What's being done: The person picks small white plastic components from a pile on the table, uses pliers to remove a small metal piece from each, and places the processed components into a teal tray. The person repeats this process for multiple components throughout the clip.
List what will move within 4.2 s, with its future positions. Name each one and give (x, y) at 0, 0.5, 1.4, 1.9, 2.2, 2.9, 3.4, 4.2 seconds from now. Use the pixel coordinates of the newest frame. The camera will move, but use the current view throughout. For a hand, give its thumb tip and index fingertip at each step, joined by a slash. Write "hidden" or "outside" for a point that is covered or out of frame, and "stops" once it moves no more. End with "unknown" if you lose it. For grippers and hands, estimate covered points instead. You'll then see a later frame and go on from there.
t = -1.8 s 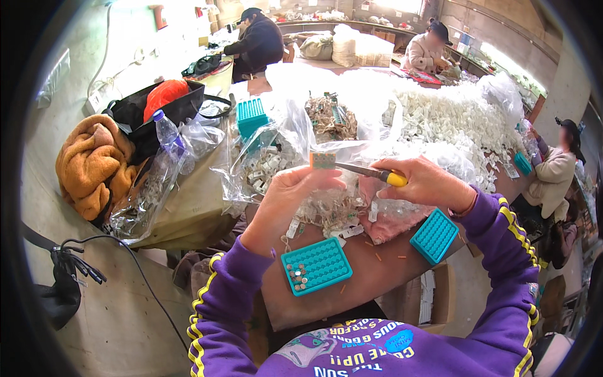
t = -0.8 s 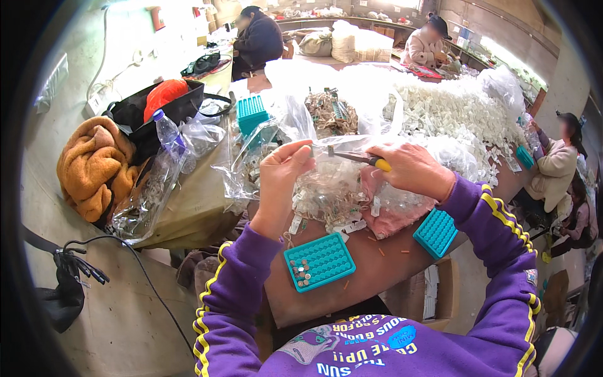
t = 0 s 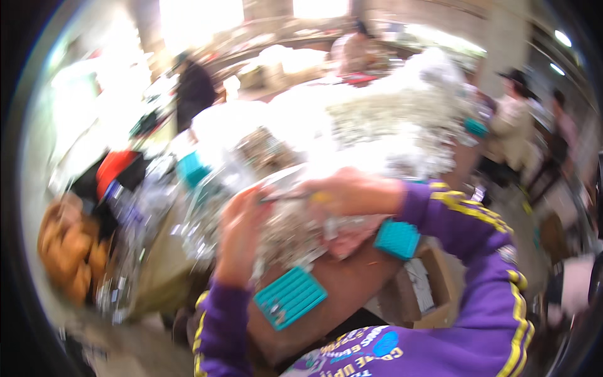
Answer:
yellow-handled needle-nose pliers: (305, 195) (292, 196) (318, 196) (330, 242) (336, 253) (334, 263) (337, 270) (411, 304)
small green circuit board: (263, 197) (251, 198) (208, 220) (258, 243) (295, 258) (292, 260) (294, 263) hidden
left hand: (250, 195)/(260, 186) (239, 195)/(248, 187) (196, 224)/(199, 215) (266, 275)/(274, 260) (290, 267)/(284, 253) (287, 264)/(284, 261) (292, 270)/(289, 264) (289, 262)/(286, 255)
right hand: (319, 212)/(300, 197) (317, 207)/(305, 192) (337, 202)/(329, 190) (333, 261)/(321, 238) (338, 273)/(324, 251) (334, 282)/(324, 261) (337, 291)/(326, 274) (414, 320)/(407, 308)

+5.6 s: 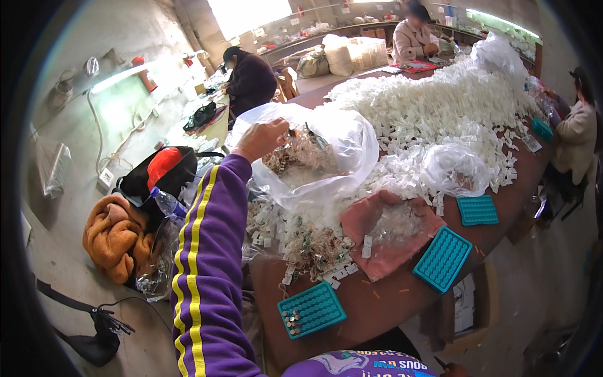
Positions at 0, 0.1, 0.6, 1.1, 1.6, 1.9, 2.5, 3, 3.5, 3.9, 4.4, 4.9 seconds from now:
yellow-handled needle-nose pliers: (447, 368) (448, 367) (483, 368) (532, 298) (409, 213) (354, 193) (343, 188) (359, 214) (355, 226) (361, 259) (358, 207) (352, 199)
small green circuit board: (290, 133) (285, 121) (290, 119) (281, 123) (309, 181) (320, 205) (306, 216) (304, 215) (308, 215) (300, 213) (306, 217) (301, 213)
left hand: (284, 138)/(283, 128) (279, 131)/(275, 120) (290, 127)/(291, 112) (278, 131)/(285, 119) (299, 192)/(307, 166) (306, 215)/(312, 195) (298, 224)/(303, 205) (301, 222)/(303, 207) (304, 221)/(306, 207) (298, 216)/(298, 203) (306, 222)/(307, 209) (304, 216)/(300, 204)
right hand: (442, 376)/(445, 367) (444, 375)/(447, 366) (478, 365)/(478, 362) (529, 292)/(534, 279) (401, 233)/(399, 206) (347, 209)/(345, 180) (336, 208)/(331, 192) (356, 230)/(356, 206) (351, 245)/(348, 224) (351, 272)/(335, 251) (369, 219)/(356, 197) (366, 202)/(360, 188)

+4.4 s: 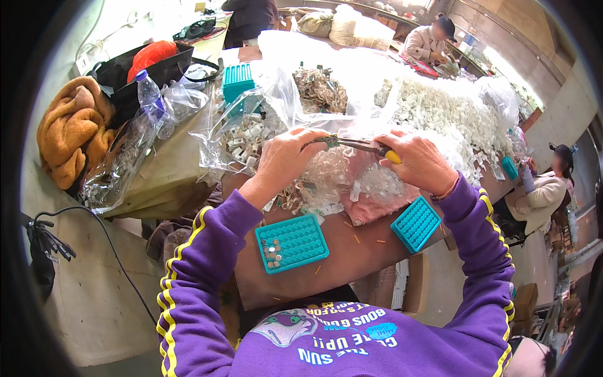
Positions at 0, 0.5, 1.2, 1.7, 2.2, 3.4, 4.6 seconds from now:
yellow-handled needle-nose pliers: (376, 148) (370, 140) (364, 137) (366, 141) (361, 145) (368, 143) (365, 133)
small green circuit board: (322, 141) (311, 138) (312, 136) (310, 136) (315, 137) (314, 135) (310, 128)
left hand: (322, 145)/(325, 134) (315, 141)/(312, 129) (315, 141)/(311, 126) (314, 140)/(312, 129) (318, 143)/(314, 129) (316, 139)/(317, 130) (315, 134)/(310, 123)
right hand: (383, 162)/(377, 139) (383, 147)/(380, 134) (379, 145)/(372, 129) (377, 153)/(368, 136) (376, 156)/(367, 141) (374, 154)/(365, 137) (375, 144)/(362, 127)

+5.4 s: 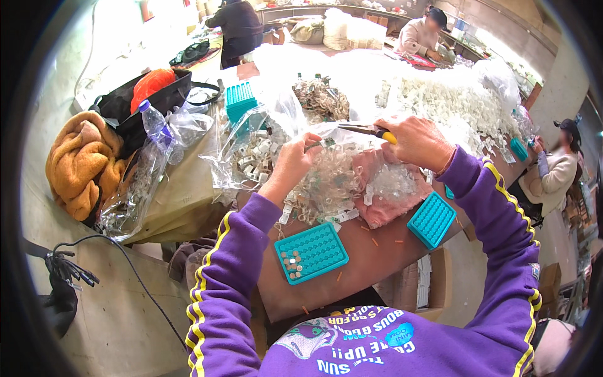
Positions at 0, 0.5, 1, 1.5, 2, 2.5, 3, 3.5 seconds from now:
yellow-handled needle-nose pliers: (376, 131) (383, 148) (386, 153) (382, 154) (386, 160) (370, 159) stops
small green circuit board: (314, 144) (325, 146) (327, 152) (335, 151) (346, 150) (333, 146) (334, 146) (332, 150)
left hand: (321, 148)/(318, 139) (333, 152)/(330, 144) (327, 159)/(327, 145) (332, 158)/(336, 147) (333, 146)/(345, 139) (326, 139)/(339, 137) (326, 137)/(340, 135) (333, 127)/(343, 127)
right hand: (388, 146)/(378, 129) (393, 158)/(385, 144) (396, 165)/(388, 149) (391, 166)/(381, 148) (391, 178)/(379, 155) (371, 179)/(364, 159) (369, 172)/(361, 151) (368, 172)/(360, 152)

